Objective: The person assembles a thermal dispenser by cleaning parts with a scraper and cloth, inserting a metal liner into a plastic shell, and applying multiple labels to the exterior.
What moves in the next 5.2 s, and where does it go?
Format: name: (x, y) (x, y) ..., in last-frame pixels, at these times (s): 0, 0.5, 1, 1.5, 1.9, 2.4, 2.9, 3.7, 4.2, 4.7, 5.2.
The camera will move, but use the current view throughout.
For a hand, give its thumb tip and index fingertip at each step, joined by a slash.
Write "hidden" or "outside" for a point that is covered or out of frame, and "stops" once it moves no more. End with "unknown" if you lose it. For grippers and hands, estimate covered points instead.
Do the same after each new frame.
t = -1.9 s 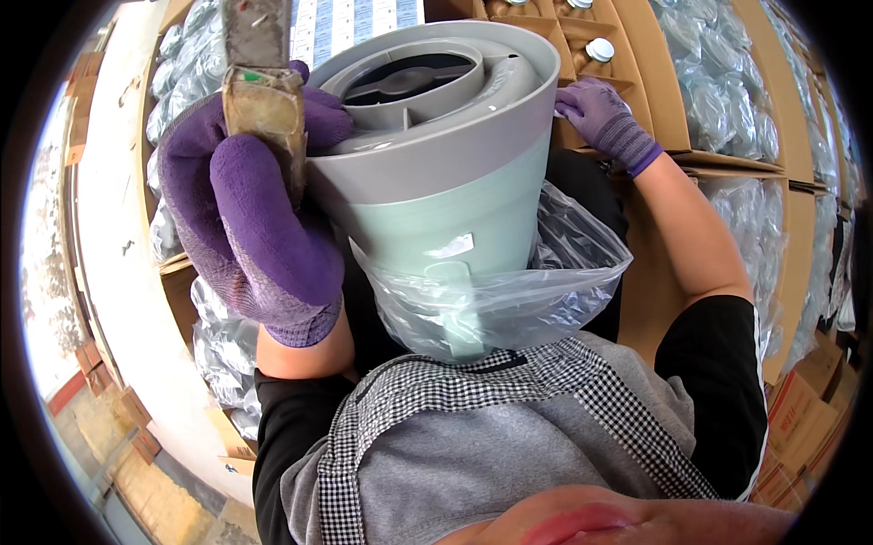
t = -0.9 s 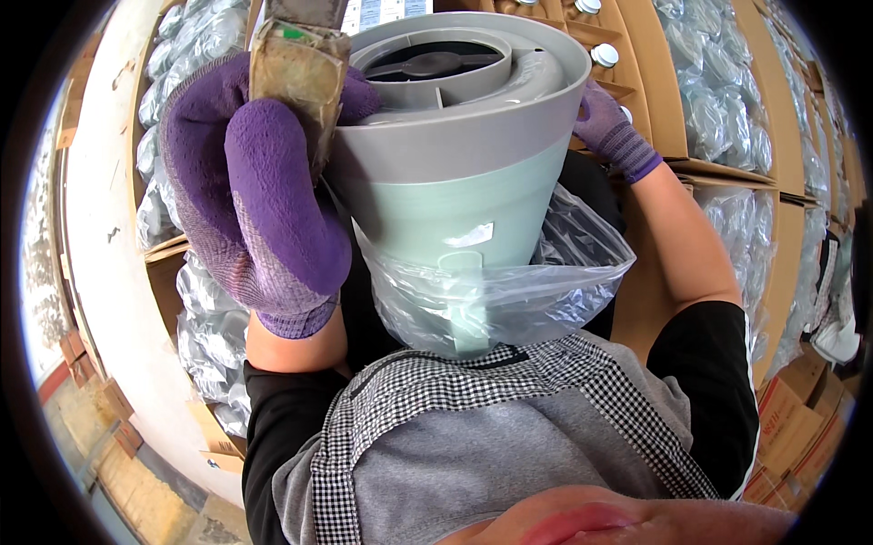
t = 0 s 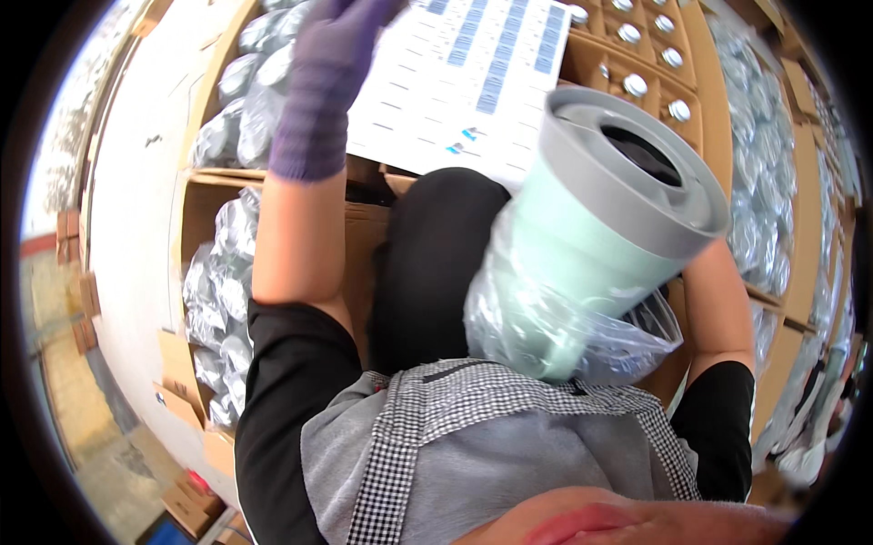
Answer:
mint green thermos with gray base: (593, 238) (593, 238) (593, 238) (593, 238) (593, 238) (593, 238) (593, 238) (593, 238) (593, 238) (593, 238) (570, 257)
scraper with taped handle: (506, 64) (497, 59) (532, 61) (526, 70) (481, 49) (491, 54) (492, 50) hidden hidden (770, 296) (707, 250)
white sheet of labels: (457, 75) (457, 75) (462, 76) (470, 71) (498, 18) (494, 17) (477, 58) (488, 75) (462, 112) stops
barcode label sticker: hidden hidden hidden hidden hidden hidden (471, 24) (571, 13) (714, 121) (686, 253) (638, 213)
left hand: outside/(395, 6) (485, 63)/(483, 67) (424, 40)/(388, 19) (439, 61)/(421, 60) (420, 75)/(430, 67) (427, 68)/(438, 59) (421, 57)/(433, 67) (414, 45)/(392, 32) (628, 43)/(652, 32) (689, 265)/(699, 236) (615, 197)/(603, 184)
right hand: (639, 146)/(609, 122) (522, 65)/(529, 69) (528, 55)/(522, 55) (499, 70)/(503, 66) (454, 59)/(461, 37) (464, 63)/(465, 52) (466, 57)/(468, 46) (581, 29)/(581, 21) (770, 221)/(789, 161) (716, 262)/(724, 243) (674, 223)/(690, 228)

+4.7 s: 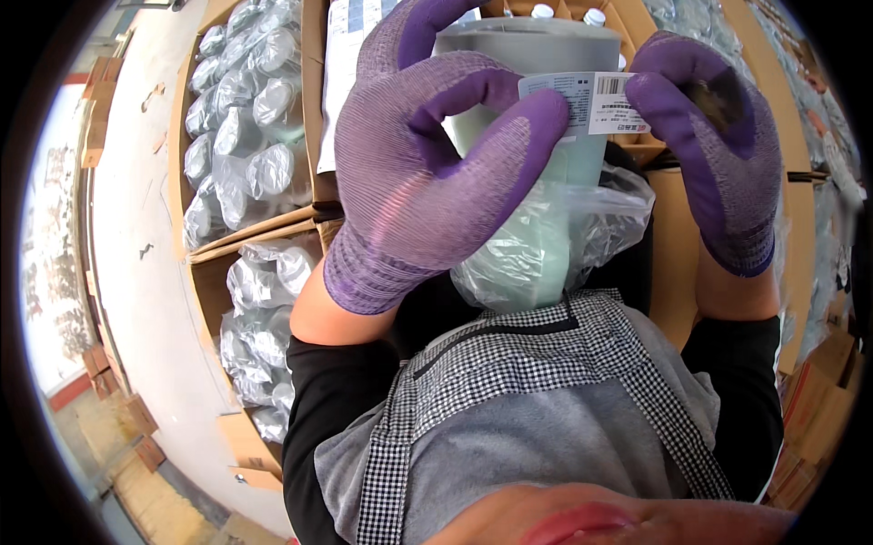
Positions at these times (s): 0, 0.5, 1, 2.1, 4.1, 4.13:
mint green thermos with gray base: (539, 177) (526, 179) (524, 173) (524, 169) (689, 223) (690, 217)
scraper with taped handle: (709, 106) (629, 103) (616, 98) (607, 91) hidden hidden
barcode label sticker: (584, 104) (545, 104) (541, 100) (533, 97) hidden hidden
clear plastic bag: (546, 245) (546, 245) (546, 245) (522, 234) (704, 220) (704, 214)
left hand: (565, 100)/(564, 75) (518, 101)/(501, 97) (516, 97)/(492, 97) (476, 72)/(475, 32) (561, 268)/(567, 271) (558, 265)/(563, 266)
right hand: (635, 104)/(632, 83) (584, 96)/(601, 93) (577, 93)/(603, 88) (567, 66)/(600, 32) unknown

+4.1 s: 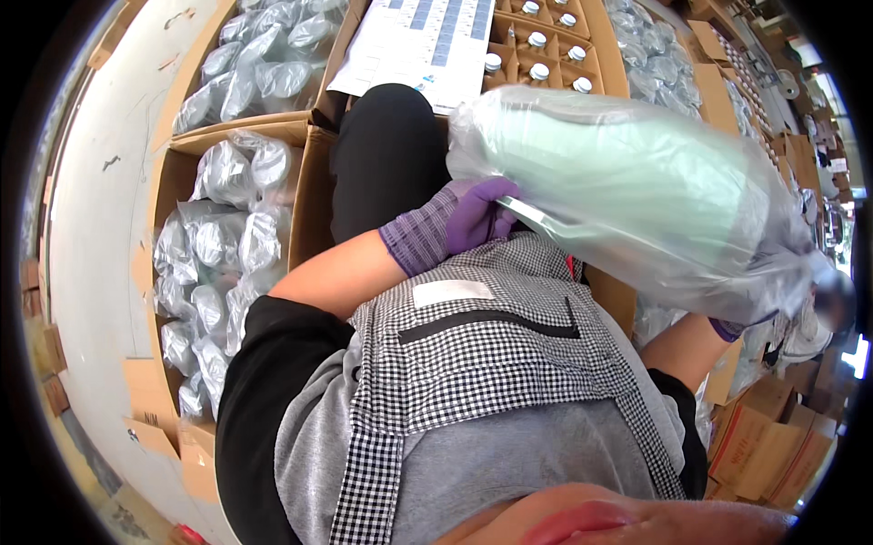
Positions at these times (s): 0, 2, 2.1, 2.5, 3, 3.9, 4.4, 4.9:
mint green thermos with gray base: (628, 184) (481, 176) (474, 188) (466, 197) (463, 200) (513, 171) (510, 155) (279, 132)
clear plastic bag: (641, 198) (461, 176) (461, 188) (437, 190) (436, 217) (494, 168) (498, 152) (267, 145)
left hand: (515, 184)/(518, 192) (336, 144)/(358, 134) (365, 128)/(385, 116) (349, 128)/(399, 100) (285, 200)/(321, 172) (449, 202)/(445, 188) (454, 188)/(464, 177) (215, 169)/(222, 148)
right hand: (786, 250)/(802, 243) (596, 164)/(592, 143) (605, 169)/(599, 150) (615, 190)/(616, 169) (601, 210)/(606, 188) (628, 244)/(638, 229) (627, 220)/(635, 190) outside

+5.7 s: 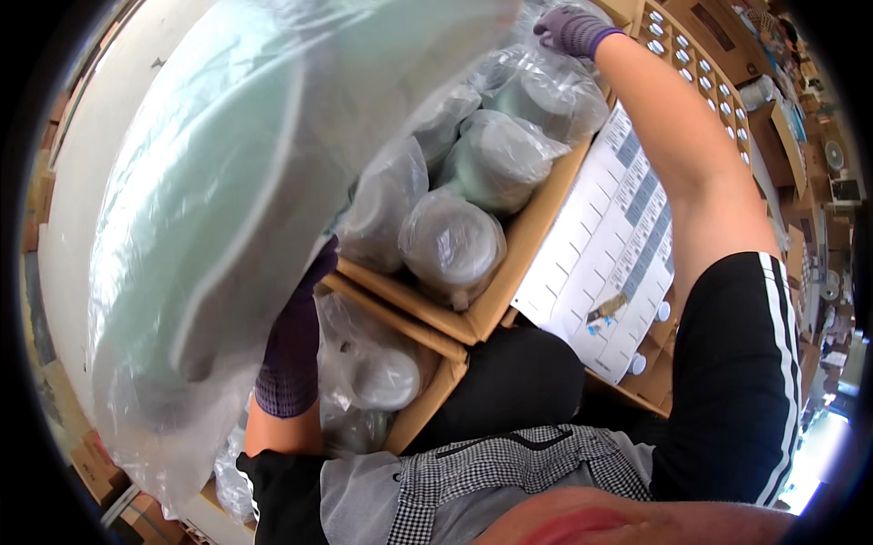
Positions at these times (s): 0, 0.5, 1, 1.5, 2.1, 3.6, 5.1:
mint green thermos with gray base: (259, 177) (254, 186) (275, 198) outside (554, 24) hidden hidden
beige plastic thermos shell: hidden hidden (553, 35) (770, 212) (729, 299) (647, 502) (674, 504)
gray screw-on thermos base: hidden hidden hidden hidden (803, 213) outside (731, 522)
clear plastic bag: (252, 204) (253, 207) (268, 216) outside (554, 24) hidden hidden
left hand: (305, 262)/(284, 225) (265, 273)/(282, 232) (301, 256)/(285, 219) (478, 17)/(477, 9) (590, 77)/(574, 40) outside/(693, 458) (696, 536)/(742, 466)
right hand: (550, 47)/(537, 30) (510, 72)/(505, 61) (580, 19)/(569, 9) (764, 281)/(771, 263) (693, 373)/(701, 358) (649, 500)/(670, 444) (747, 492)/(757, 440)

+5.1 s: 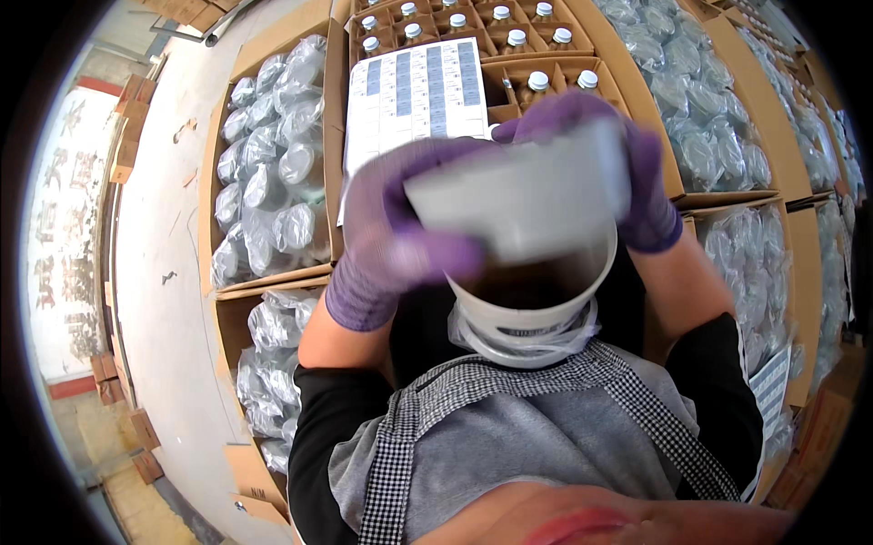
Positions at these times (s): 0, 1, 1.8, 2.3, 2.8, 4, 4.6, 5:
gray screw-on thermos base: (518, 198) (445, 68) (406, 117) (400, 115) (400, 115) (400, 115) (397, 109) (372, 78)
shiny metal liner: hidden (537, 132) (555, 132) (585, 55) (557, 105) (535, 244) (512, 234) (505, 231)
left hand: (470, 271)/(486, 138) (486, 98)/(466, 67) (393, 102)/(363, 104) (500, 44)/(522, 72) (498, 156)/outside (499, 312)/(498, 179) (426, 208)/(446, 144) (345, 93)/(355, 96)
right hand: (637, 147)/(530, 97) (483, 92)/(475, 58) (542, 145)/(550, 120) (622, 108)/(590, 37) (633, 158)/(579, 78) (484, 131)/(465, 111) (399, 136)/(376, 119) (378, 91)/(375, 61)

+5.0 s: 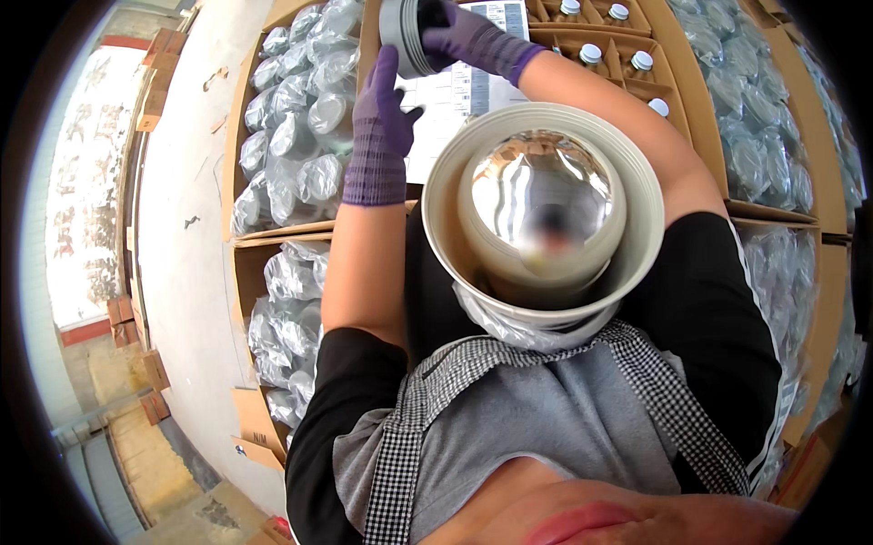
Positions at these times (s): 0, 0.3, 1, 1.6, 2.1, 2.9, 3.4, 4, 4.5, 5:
beige plastic thermos shell: (542, 232) (542, 232) (561, 254) (549, 263) (559, 244) (544, 274) (558, 291) (570, 281) stops
gray screw-on thermos base: (413, 34) (556, 166) (591, 175) (571, 172) (615, 146) (549, 166) (565, 178) (588, 181) (571, 161) (543, 164)
left hand: (382, 47)/(393, 52) (410, 173)/(434, 68) (552, 266)/(539, 125) (443, 220)/(500, 109) (622, 159)/(582, 116) (414, 102)/(528, 90) (392, 187)/(485, 103) (524, 180)/(540, 128) (444, 121)/(510, 54) (412, 108)/(473, 74)
right hand: (418, 48)/(417, 17) (696, 40)/(632, 3) (640, 71)/(572, 69) (631, 132)/(607, 73) (583, 81)/(530, 79) (631, 112)/(581, 104) (663, 87)/(587, 86) (642, 138)/(627, 129) (687, 98)/(617, 86) (724, 143)/(600, 104)

